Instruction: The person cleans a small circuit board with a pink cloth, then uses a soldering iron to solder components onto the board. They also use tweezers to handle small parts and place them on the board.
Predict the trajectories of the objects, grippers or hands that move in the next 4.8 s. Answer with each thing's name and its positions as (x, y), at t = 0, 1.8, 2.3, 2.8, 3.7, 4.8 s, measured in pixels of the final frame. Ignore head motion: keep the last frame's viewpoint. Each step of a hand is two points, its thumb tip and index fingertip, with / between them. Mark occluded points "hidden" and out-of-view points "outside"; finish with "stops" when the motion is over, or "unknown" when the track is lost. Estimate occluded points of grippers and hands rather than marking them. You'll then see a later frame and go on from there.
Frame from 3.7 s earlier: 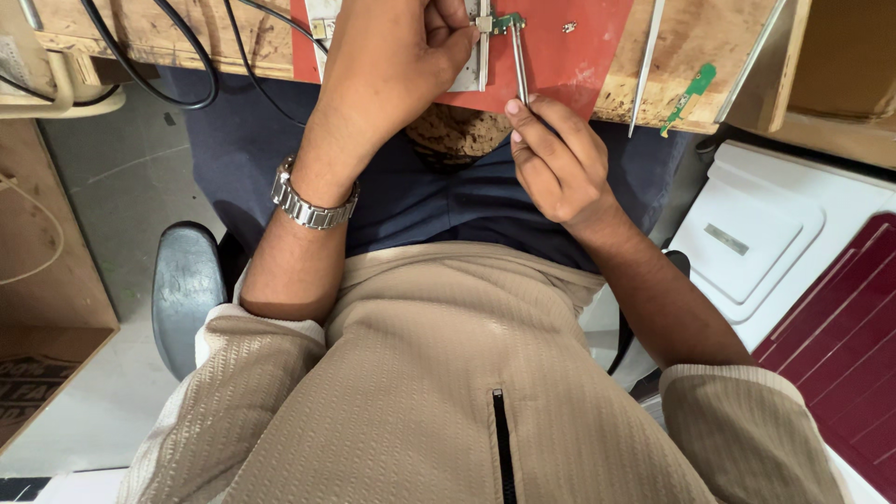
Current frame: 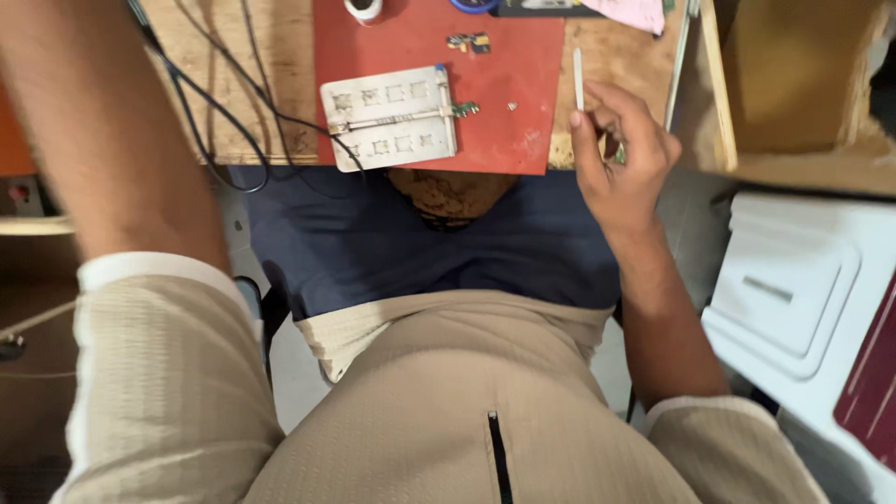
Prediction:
pointed steel tweezers: (578, 95) (578, 95) (578, 95) (576, 109) (580, 164) (546, 159)
black hot air gun: hidden hidden (319, 96) (274, 82) (280, 94) (283, 107)
left hand: outside (369, 264)/(299, 216) (312, 108)/(325, 84) (290, 128)/(339, 110) (302, 122)/(359, 114) (317, 135)/(367, 120)

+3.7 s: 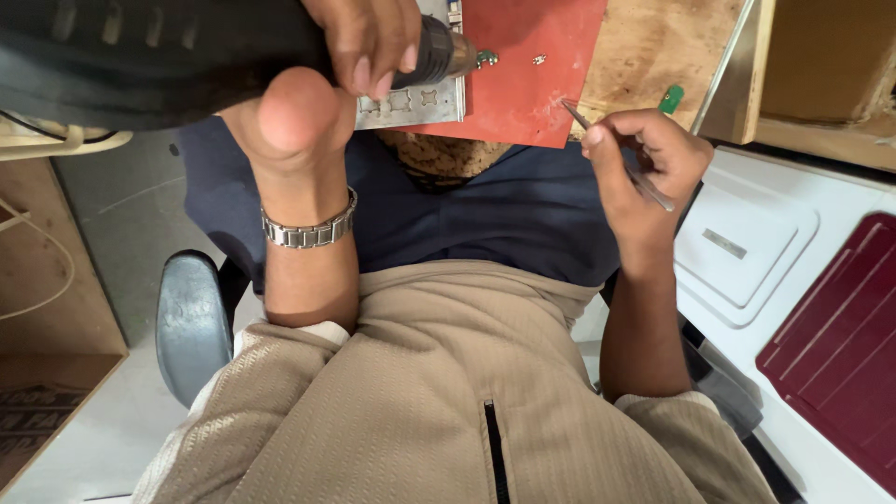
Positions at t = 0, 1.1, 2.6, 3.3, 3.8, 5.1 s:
pointed steel tweezers: (619, 155) (586, 138) (624, 108) (559, 151) (549, 144) (550, 152)
black hot air gun: (217, 53) (224, 72) (230, 73) (255, 75) (281, 71) (258, 70)
tiny metal connector component: (539, 59) (539, 59) (558, 67) (498, 88) (486, 81) (489, 90)
left hand: (256, 110)/(340, 80) (281, 126)/(351, 88) (317, 107)/(352, 80) (332, 118)/(382, 94) (368, 108)/(394, 98) (371, 61)/(392, 76)
right hand: (595, 129)/(601, 140) (554, 105)/(566, 98) (613, 89)/(589, 104) (526, 128)/(538, 115) (514, 119)/(528, 111) (518, 124)/(530, 118)

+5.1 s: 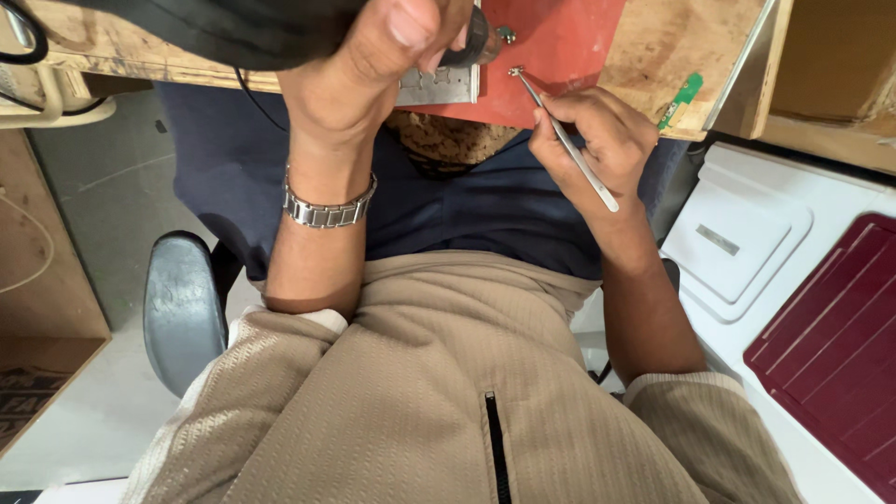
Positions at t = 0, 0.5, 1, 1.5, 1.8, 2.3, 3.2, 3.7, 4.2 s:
pointed steel tweezers: (567, 141) (575, 142) (576, 143) (580, 149) (565, 140) (567, 152) (608, 142) (611, 134) (623, 147)
black hot air gun: (287, 28) (293, 37) (293, 40) (294, 43) (292, 44) (292, 45) hidden hidden (291, 47)
right hand: (539, 109)/(553, 103) (544, 109)/(556, 103) (544, 113)/(553, 95) (546, 111)/(553, 117) (539, 105)/(549, 108) (541, 117)/(550, 111) (583, 118)/(582, 110) (577, 116)/(583, 100) (588, 121)/(592, 114)

